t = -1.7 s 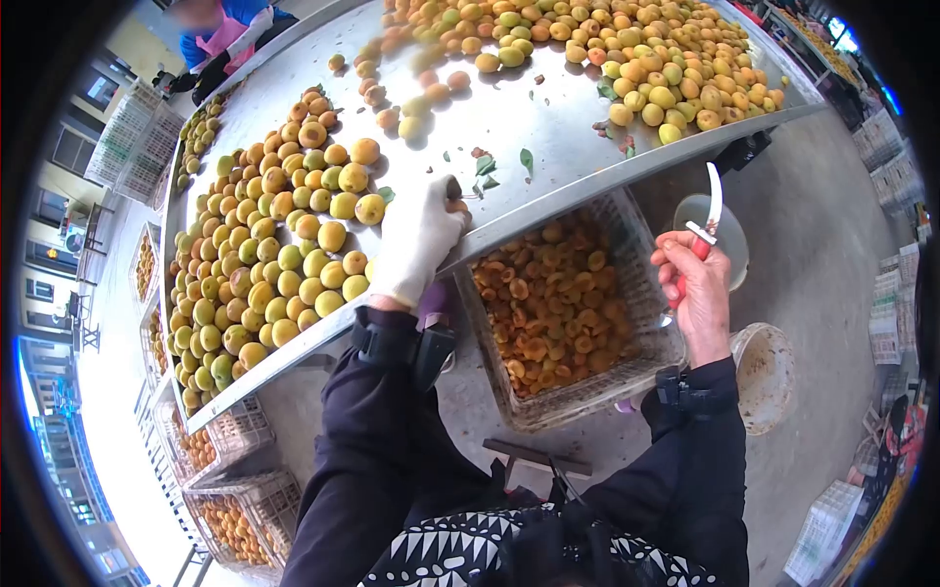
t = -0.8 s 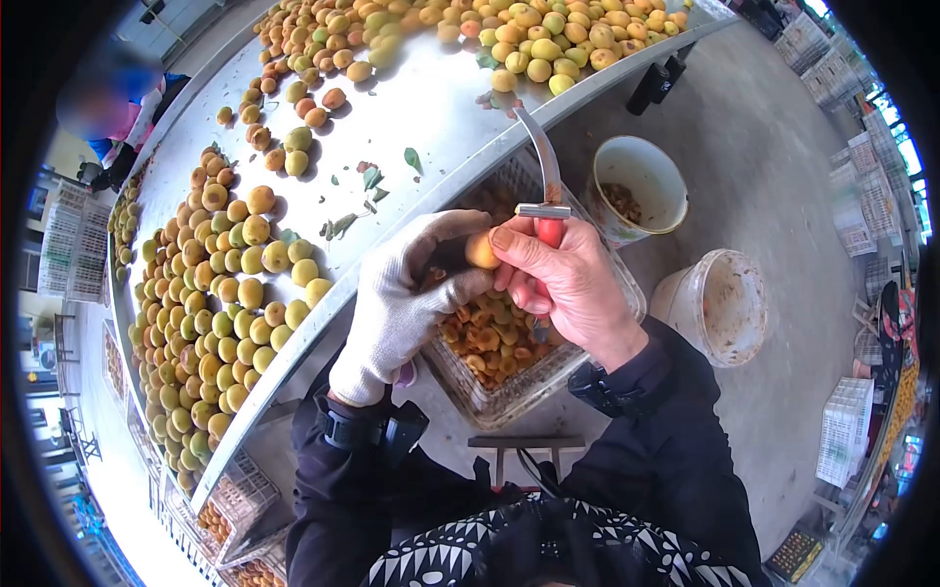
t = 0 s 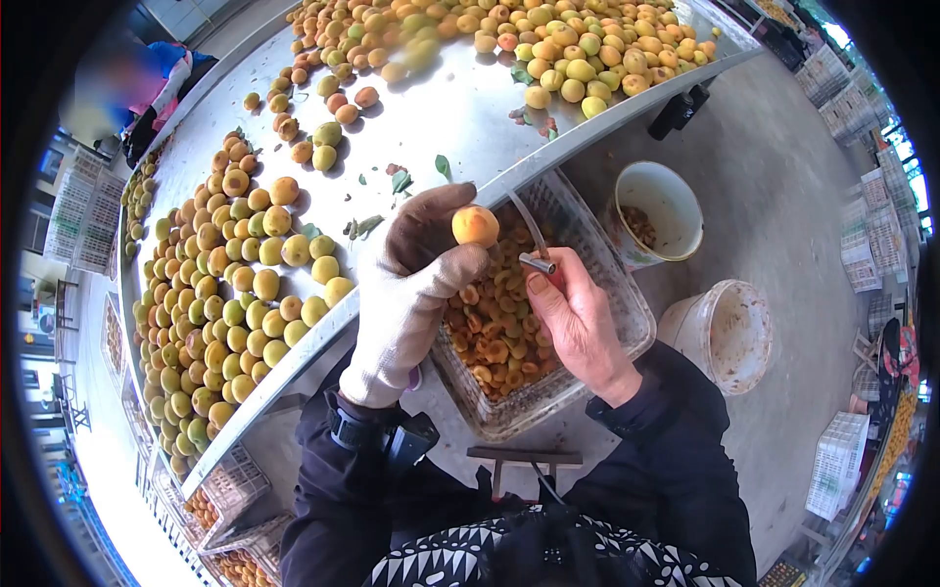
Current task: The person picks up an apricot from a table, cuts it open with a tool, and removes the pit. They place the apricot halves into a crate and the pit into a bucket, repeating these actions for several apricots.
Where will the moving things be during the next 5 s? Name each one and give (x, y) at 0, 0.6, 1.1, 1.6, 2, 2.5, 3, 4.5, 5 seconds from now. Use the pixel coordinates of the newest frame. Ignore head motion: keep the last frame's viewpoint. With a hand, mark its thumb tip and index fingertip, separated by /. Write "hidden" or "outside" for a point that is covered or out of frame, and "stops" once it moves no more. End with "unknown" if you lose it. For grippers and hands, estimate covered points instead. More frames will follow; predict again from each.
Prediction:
red-handled curved pitting knife: (540, 267) (523, 297) (518, 299) (517, 299) (514, 298) (515, 270) (534, 257) (550, 273) (589, 230)
orange apricot: (474, 226) (462, 224) (460, 227) (458, 230) (462, 232) (470, 219) (484, 204) (513, 209) (541, 257)
left hand: (482, 254)/(461, 199) (467, 250)/(441, 202) (472, 252)/(437, 202) (469, 255)/(434, 207) (468, 253)/(439, 213) (465, 215)/(473, 207) (460, 192)/(487, 190) (502, 205)/(514, 215) (565, 284)/(543, 237)
right hand: (530, 278)/(531, 273) (506, 312)/(522, 296) (499, 314)/(515, 300) (499, 313)/(515, 301) (494, 310)/(513, 298) (508, 289)/(531, 274) (526, 275)/(552, 263) (537, 283)/(558, 281) (560, 244)/(555, 254)

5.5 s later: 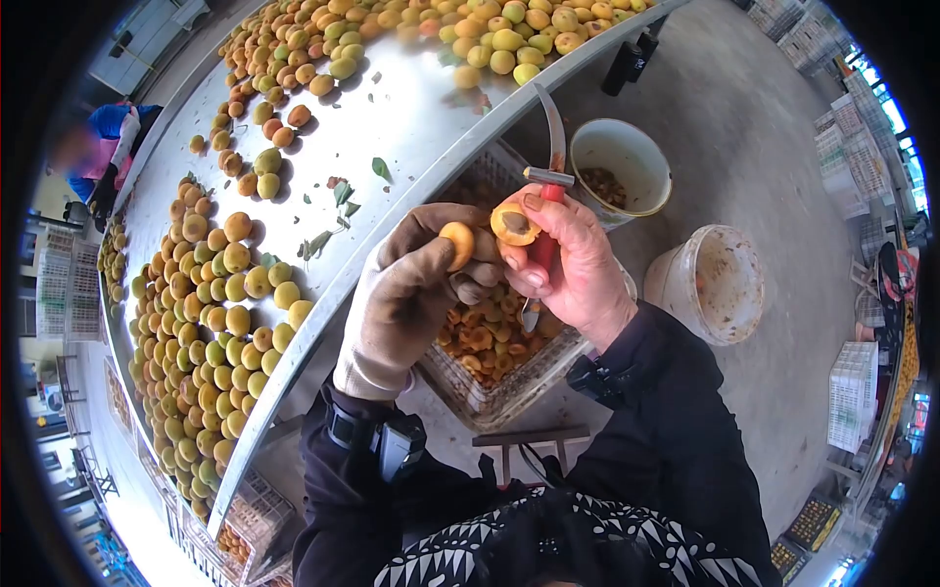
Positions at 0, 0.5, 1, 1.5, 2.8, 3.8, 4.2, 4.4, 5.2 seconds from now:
red-handled curved pitting knife: (552, 188) (525, 201) (549, 206) (534, 232) (515, 243) (575, 164) (524, 179) (515, 185) (499, 193)
orange apricot: (486, 235) (479, 243) (482, 238) (483, 256) hidden hidden hidden hidden hidden
left hand: (440, 246)/(471, 217) (489, 254)/(474, 225) (502, 262)/(480, 212) (508, 274)/(489, 232) (505, 302)/(503, 260) (412, 232)/(403, 208) (280, 272)/(267, 267) (270, 282)/(257, 276) (226, 389)/(225, 385)
right hand: (532, 196)/(517, 217) (500, 211)/(498, 228) (505, 228)/(511, 239) (508, 240)/(527, 246) (507, 275)/(526, 255) (554, 179)/(560, 185) (507, 194)/(512, 199) (497, 199)/(502, 205) (483, 211)/(488, 212)

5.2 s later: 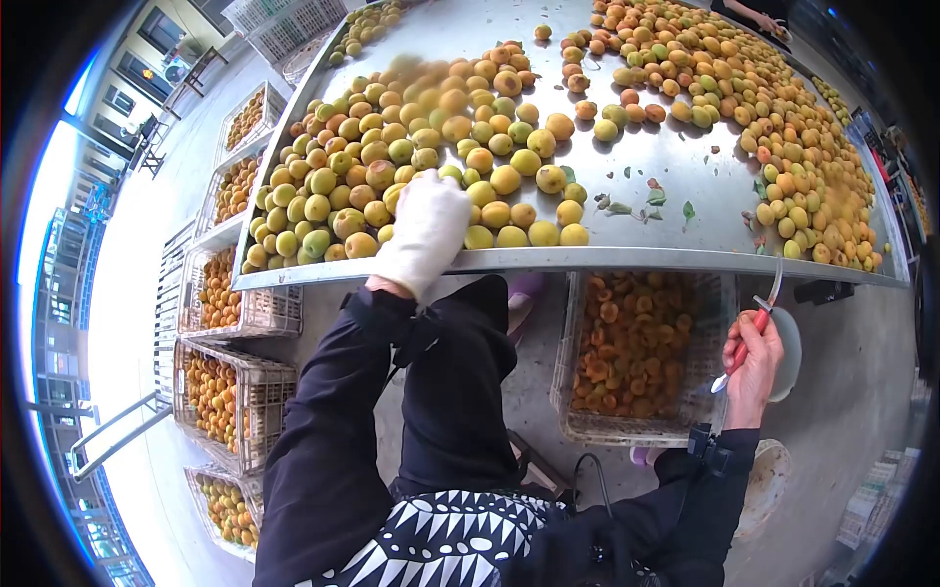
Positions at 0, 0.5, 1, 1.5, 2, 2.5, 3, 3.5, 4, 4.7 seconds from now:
red-handled curved pitting knife: (762, 314) (757, 316) (756, 316) (754, 316) (774, 327) (758, 313) (719, 337) (711, 335) (708, 335) (762, 343)
yellow-green apricot: hidden hidden hidden (498, 204) (744, 324) (734, 313) (725, 273) (724, 275) (716, 276) hidden
left hand: (450, 212)/(450, 209) (438, 187)/(440, 175) (437, 225)/(445, 209) (499, 228)/(493, 187) (727, 350)/(743, 295) (726, 334)/(731, 287) (727, 300)/(720, 245) (723, 306)/(723, 249) (712, 303)/(716, 251) (702, 301)/(718, 292)
right hand: (748, 313)/(746, 316) (740, 318)/(740, 321) (739, 319)/(739, 321) (736, 318)/(735, 321) (759, 330)/(746, 322) (754, 318)/(736, 316) (705, 344)/(711, 332) (696, 343)/(706, 331) (695, 341)/(705, 333) (756, 337)/(739, 347)

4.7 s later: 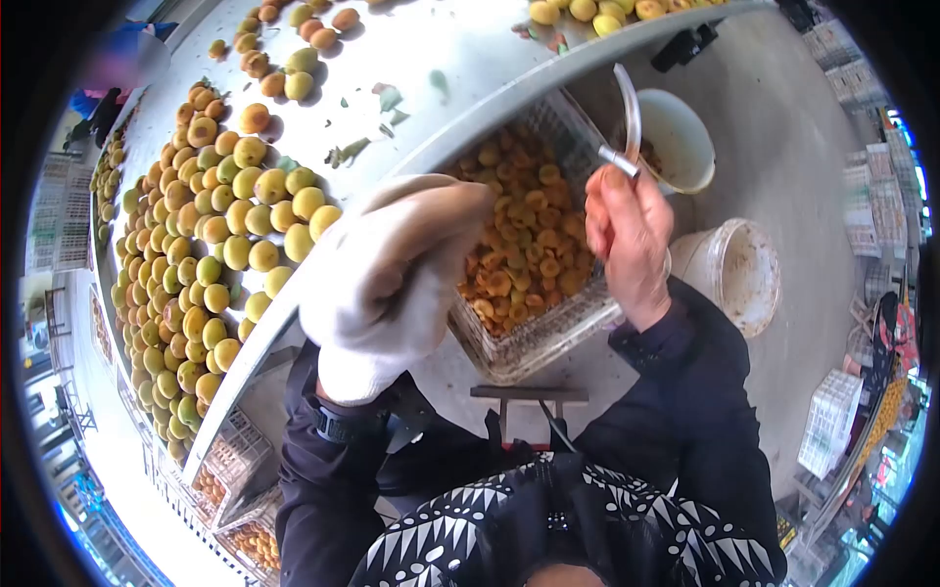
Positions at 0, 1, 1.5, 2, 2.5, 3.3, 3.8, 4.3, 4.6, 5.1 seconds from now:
red-handled curved pitting knife: (626, 166) (726, 200) (684, 204) (638, 174) (613, 157) (548, 239) (535, 231) (537, 211) (549, 211) (558, 200)
yellow-green apricot: hidden hidden (566, 174) (607, 209) (545, 178) (493, 153) (496, 164) (485, 159) (500, 154) (499, 154)
left hand: (446, 214)/(452, 187) (450, 219)/(442, 217) (572, 183)/(554, 168) (602, 245)/(597, 178) (565, 217)/(529, 153) (529, 189)/(470, 128) (513, 183)/(483, 149) (511, 160)/(494, 146) (517, 156)/(512, 152) (529, 160)/(509, 145)
right hand: (609, 166)/(596, 191) (721, 201)/(706, 212) (669, 204)/(663, 213) (629, 180)/(616, 197) (612, 165)/(580, 192) (531, 265)/(546, 244) (529, 252)/(543, 239) (531, 230)/(534, 220) (540, 227)/(542, 215) (550, 223)/(561, 195)

